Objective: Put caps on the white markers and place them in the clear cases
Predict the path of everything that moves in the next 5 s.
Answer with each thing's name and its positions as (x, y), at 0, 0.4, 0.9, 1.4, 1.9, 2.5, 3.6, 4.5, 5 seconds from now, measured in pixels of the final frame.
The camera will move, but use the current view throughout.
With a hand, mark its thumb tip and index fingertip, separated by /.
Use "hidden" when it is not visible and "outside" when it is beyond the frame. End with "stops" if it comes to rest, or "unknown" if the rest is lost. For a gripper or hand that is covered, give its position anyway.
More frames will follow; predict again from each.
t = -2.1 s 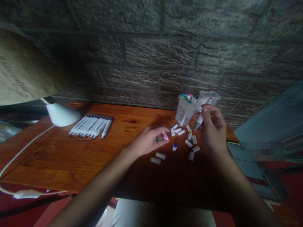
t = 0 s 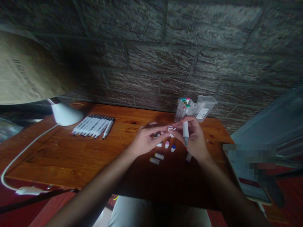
white dual-tip marker with pink nibs: (186, 131) (200, 122) (194, 130) (192, 129) (209, 123) (190, 133) (202, 122) (185, 131) (193, 128)
white marker cap with pink end: (169, 129) (166, 128) (165, 129) (165, 128) (165, 127) (164, 129) (162, 130) (156, 126) (161, 132)
left hand: (168, 137)/(172, 128) (166, 133)/(168, 127) (166, 133)/(169, 128) (166, 133)/(169, 127) (166, 133)/(168, 126) (166, 133)/(169, 128) (166, 134)/(165, 129) (161, 130)/(161, 126) (161, 133)/(164, 131)
right hand: (171, 134)/(181, 123) (187, 122)/(184, 118) (180, 130)/(176, 129) (180, 128)/(177, 128) (194, 121)/(191, 122) (177, 132)/(175, 129) (189, 122)/(189, 129) (174, 133)/(176, 141) (184, 125)/(181, 134)

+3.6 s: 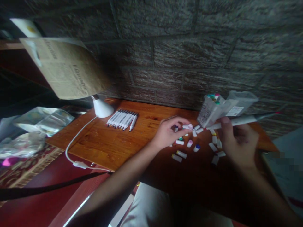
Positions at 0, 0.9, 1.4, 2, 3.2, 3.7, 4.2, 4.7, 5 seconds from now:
white dual-tip marker with pink nibs: (239, 121) (216, 129) (227, 126) (221, 137) (234, 122) (236, 116) (246, 118) (229, 119) (225, 120)
white marker cap with pink end: (187, 127) (181, 122) (187, 129) (187, 128) (181, 118) (186, 119) (192, 125) (191, 127) (190, 128)
left hand: (191, 131)/(190, 126) (186, 126)/(187, 123) (187, 129)/(191, 127) (187, 130)/(191, 127) (184, 122)/(184, 116) (188, 125)/(189, 118) (191, 130)/(195, 126) (194, 134)/(192, 128) (194, 135)/(189, 128)
right hand: (221, 120)/(219, 128) (203, 130)/(204, 139) (216, 123)/(210, 133) (202, 135)/(200, 130) (220, 119)/(215, 129) (229, 111)/(221, 115) (246, 106)/(233, 118) (229, 113)/(221, 115) (223, 115)/(219, 119)

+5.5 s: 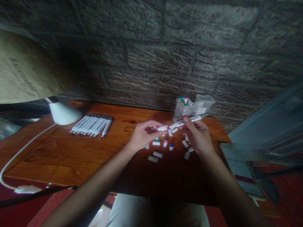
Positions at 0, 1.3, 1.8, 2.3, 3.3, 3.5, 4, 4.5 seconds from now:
white dual-tip marker with pink nibs: (187, 122) (185, 130) (187, 132) (186, 132) (183, 123) (181, 122) (182, 127) (178, 137)
white marker cap with pink end: (162, 129) (170, 136) (172, 140) (171, 140) (163, 125) (161, 125) (160, 120) (159, 120)
left hand: (166, 134)/(163, 128) (168, 142)/(169, 136) (170, 147)/(171, 148) (171, 145)/(170, 147) (163, 130)/(163, 126) (163, 129)/(162, 124) (159, 124)/(161, 118) (157, 122)/(159, 120)
right hand: (184, 119)/(182, 120) (181, 123)/(185, 135) (181, 126)/(186, 135) (182, 126)/(185, 135) (177, 125)/(177, 132) (179, 122)/(178, 127) (180, 126)/(176, 119) (173, 134)/(168, 137)

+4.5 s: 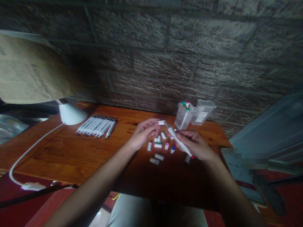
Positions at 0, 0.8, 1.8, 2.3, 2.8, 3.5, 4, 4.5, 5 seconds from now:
white dual-tip marker with pink nibs: (179, 141) (184, 128) (184, 136) (187, 130) (162, 118) (159, 118) (160, 118) (160, 118) (163, 121)
white marker cap with pink end: (167, 146) (167, 146) (167, 146) (167, 146) (167, 145) (184, 121) (184, 122) (182, 124) (181, 125)
white marker cap with pink end: (161, 123) (168, 135) (171, 143) (171, 132) (150, 118) (147, 116) (148, 116) (148, 117) (150, 118)
left hand: (160, 125)/(162, 123) (166, 140)/(169, 135) (170, 149)/(172, 141) (168, 136)/(170, 130) (150, 116)/(148, 119) (148, 115)/(146, 119) (148, 115)/(147, 118) (147, 114)/(147, 117) (149, 115)/(150, 116)
right hand: (175, 137)/(170, 140) (182, 126)/(176, 130) (183, 128)/(185, 135) (184, 124)/(187, 137) (164, 149)/(163, 142) (189, 122)/(188, 119) (188, 123)/(188, 119) (186, 123)/(186, 120) (186, 123)/(185, 122)

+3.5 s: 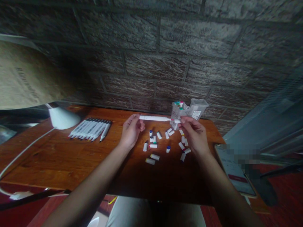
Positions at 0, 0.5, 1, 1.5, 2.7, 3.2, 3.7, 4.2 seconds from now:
white dual-tip marker with pink nibs: (153, 119) (154, 119) (154, 119) (157, 121) (170, 137) (172, 142) (171, 145) (172, 145)
white marker cap with pink end: (178, 121) (177, 122) (176, 124) (175, 124) (186, 137) (189, 143) (186, 147) (187, 146)
white marker cap with pink end: (141, 117) (142, 118) (142, 118) (144, 119) (152, 137) (155, 142) (156, 145) (157, 145)
left hand: (142, 116)/(140, 120) (142, 116)/(141, 120) (141, 115)/(141, 118) (143, 117)/(144, 117) (162, 140)/(166, 135) (165, 147)/(169, 146) (164, 149)/(169, 143) (165, 149)/(168, 143)
right hand: (182, 121)/(182, 119) (181, 122)/(181, 119) (179, 123)/(180, 120) (179, 123)/(178, 122) (197, 115)/(181, 130) (199, 112)/(190, 131) (193, 116)/(188, 135) (191, 116)/(189, 134)

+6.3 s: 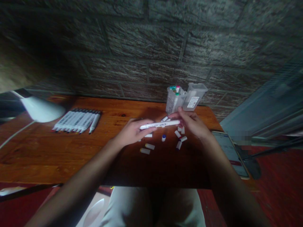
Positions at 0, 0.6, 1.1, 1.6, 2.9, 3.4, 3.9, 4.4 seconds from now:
white dual-tip marker with pink nibs: (160, 124) (165, 133) (166, 133) (167, 133) (156, 122) (161, 129) (167, 135) (165, 136)
white marker cap with pink end: (177, 122) (181, 132) (182, 133) (182, 132) (169, 120) (176, 128) (182, 135) (178, 136)
white marker cap with pink end: (143, 127) (149, 134) (149, 134) (150, 134) (142, 126) (145, 131) (151, 135) (152, 137)
left hand: (155, 131)/(156, 126) (161, 137)/(162, 135) (160, 138)/(163, 132) (162, 138)/(164, 131) (154, 129)/(153, 123) (157, 134)/(159, 128) (162, 140)/(163, 133) (161, 142)/(165, 135)
right hand: (178, 108)/(171, 118) (189, 100)/(171, 117) (185, 100)/(177, 123) (188, 98)/(180, 121) (169, 119)/(168, 122) (182, 103)/(170, 118) (192, 100)/(181, 121) (183, 105)/(180, 125)

